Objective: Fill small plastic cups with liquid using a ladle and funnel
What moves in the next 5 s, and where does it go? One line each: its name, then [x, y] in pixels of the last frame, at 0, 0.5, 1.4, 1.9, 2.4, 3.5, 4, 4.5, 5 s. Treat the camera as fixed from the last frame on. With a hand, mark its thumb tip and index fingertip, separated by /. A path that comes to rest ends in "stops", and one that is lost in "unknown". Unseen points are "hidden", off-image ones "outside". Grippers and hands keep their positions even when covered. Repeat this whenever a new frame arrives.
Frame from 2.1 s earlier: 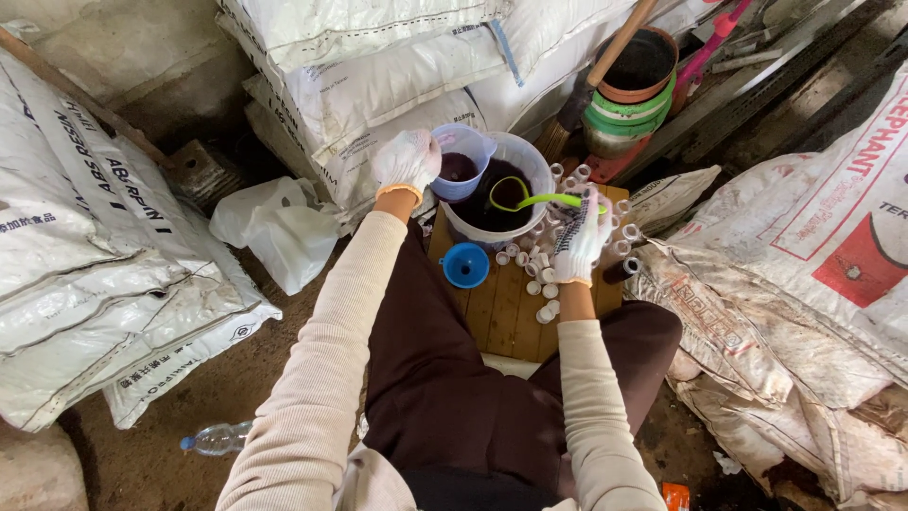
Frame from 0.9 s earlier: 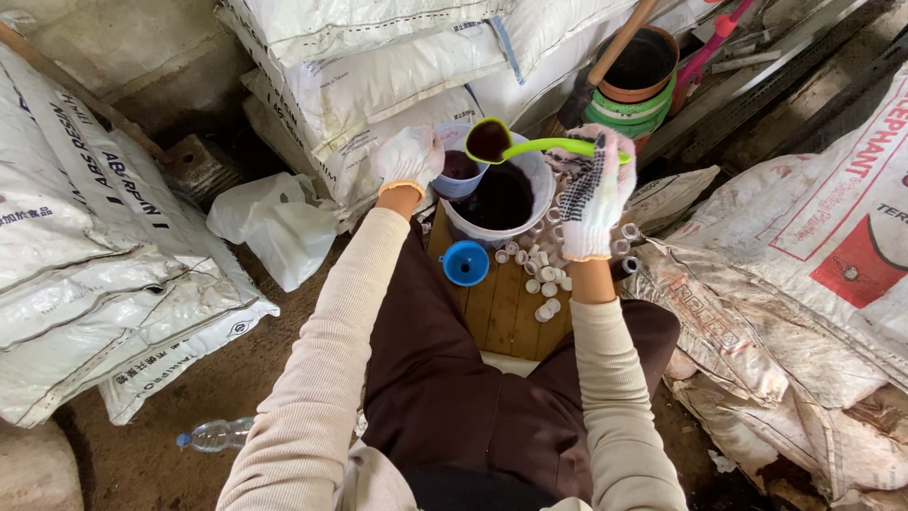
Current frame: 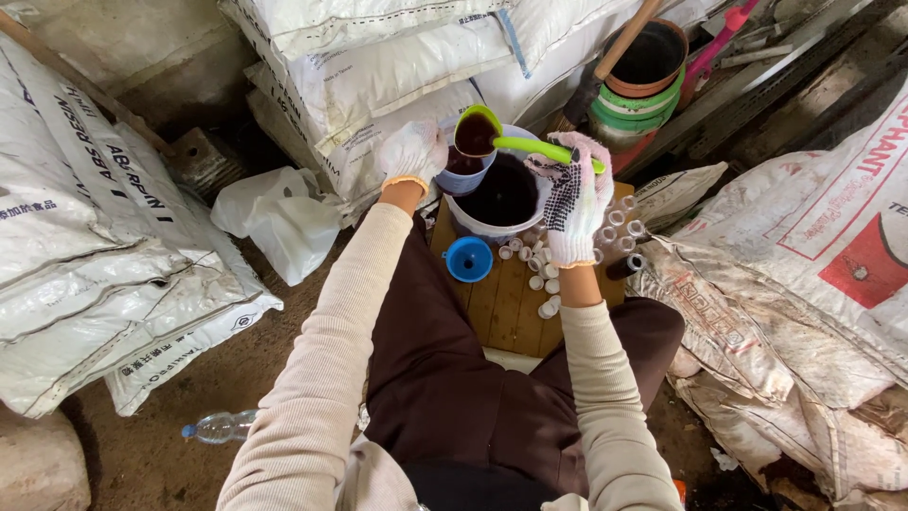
green plastic ladle: [514, 143] [521, 133] [526, 123] [526, 146] [534, 142] [506, 196] [533, 180] [499, 179] [531, 187]
right hand: [584, 140]/[575, 140] [592, 136]/[583, 137] [597, 156]/[586, 149] [590, 191]/[580, 189] [581, 205]/[573, 209] [528, 176]/[526, 176] [547, 177]/[548, 173] [514, 166]/[512, 162] [546, 169]/[548, 165]

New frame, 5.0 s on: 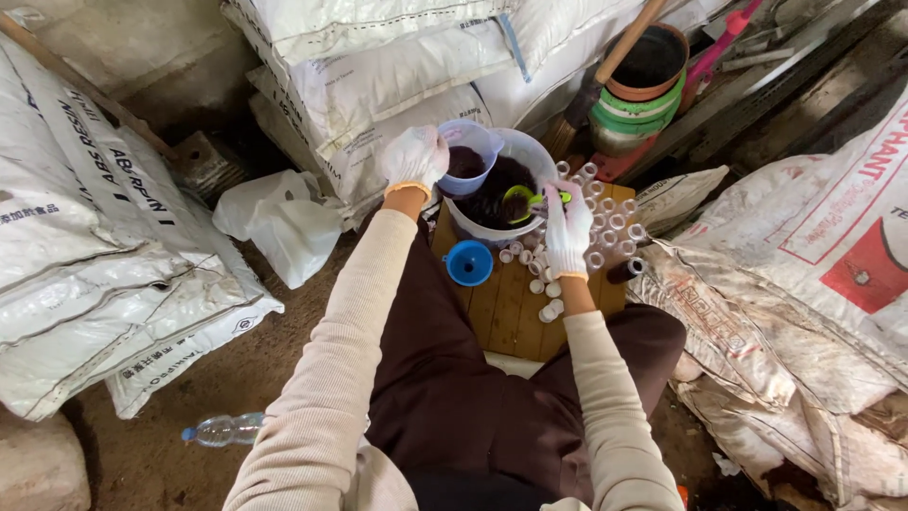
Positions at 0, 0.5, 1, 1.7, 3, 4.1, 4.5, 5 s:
green plastic ladle: [533, 200] [523, 194] [542, 206] [554, 150] [506, 159] [536, 194] [532, 205] [533, 193]
right hand: [549, 183]/[551, 179] [546, 182]/[544, 176] [592, 190]/[585, 188] [638, 125]/[627, 128] [543, 194]/[531, 190] [544, 199]/[544, 192] [580, 200]/[577, 199] [551, 195]/[550, 188]

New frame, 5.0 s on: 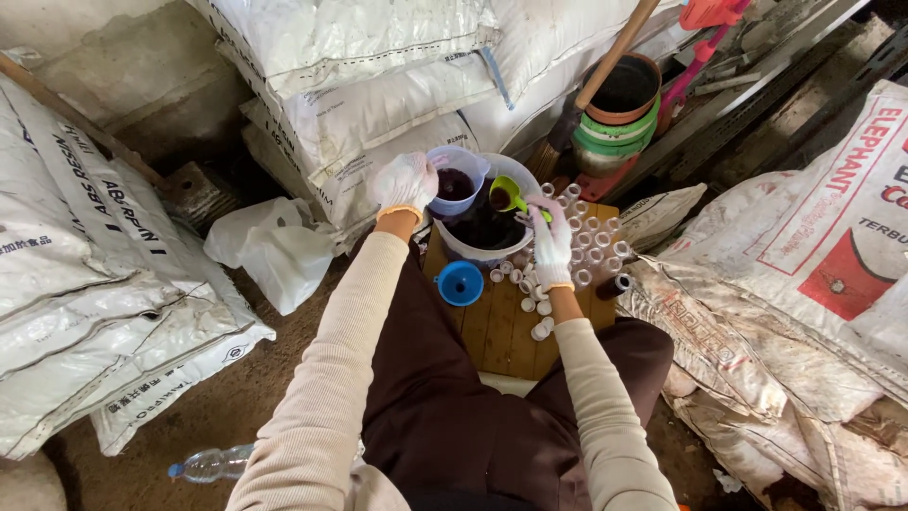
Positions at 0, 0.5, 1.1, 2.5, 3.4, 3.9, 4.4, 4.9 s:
green plastic ladle: [518, 202] [521, 208] [528, 155] [540, 328] [545, 319] [553, 304] [556, 305] [551, 312]
translucent blue measuring jug: [454, 180] [455, 178] [456, 175] [526, 325] [526, 307] [538, 307] stops
left hand: [425, 158]/[413, 178] [435, 162]/[425, 175] [433, 147]/[413, 147] [509, 294]/[489, 312] [507, 299]/[504, 277] [504, 317]/[516, 304] [443, 303]/[430, 269] [474, 284]/[455, 271]
right hand: [535, 203]/[534, 196] [585, 202]/[589, 207] [589, 166]/[582, 163] [565, 320]/[563, 312] [564, 314]/[559, 309] [591, 311]/[579, 307] [554, 327]/[551, 315] [561, 325]/[556, 314]

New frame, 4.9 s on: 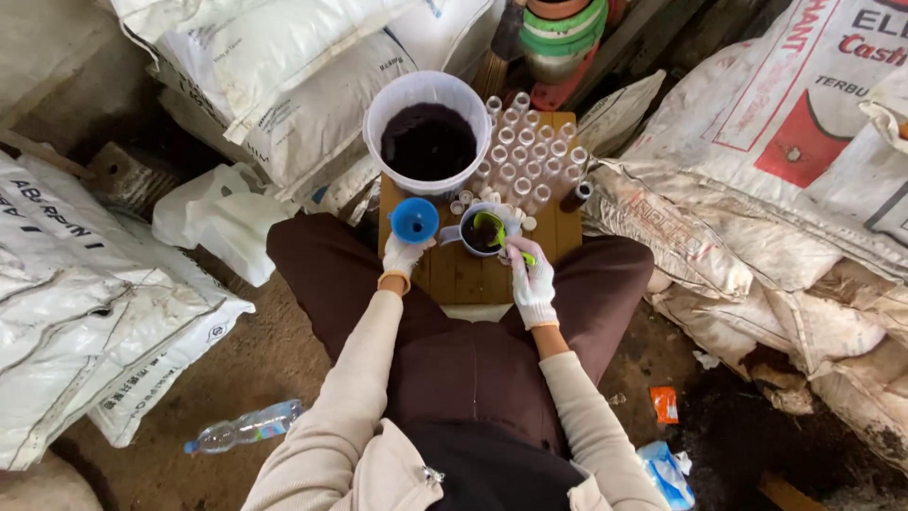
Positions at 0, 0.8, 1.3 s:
blue funnel on a small bottle: [414, 220] [437, 219] [447, 211]
left hand: [431, 226]/[411, 217] [459, 235]/[437, 222] [464, 241]/[451, 209]
right hand: [513, 247]/[507, 238] [564, 240]/[555, 240] [550, 252]/[542, 244]

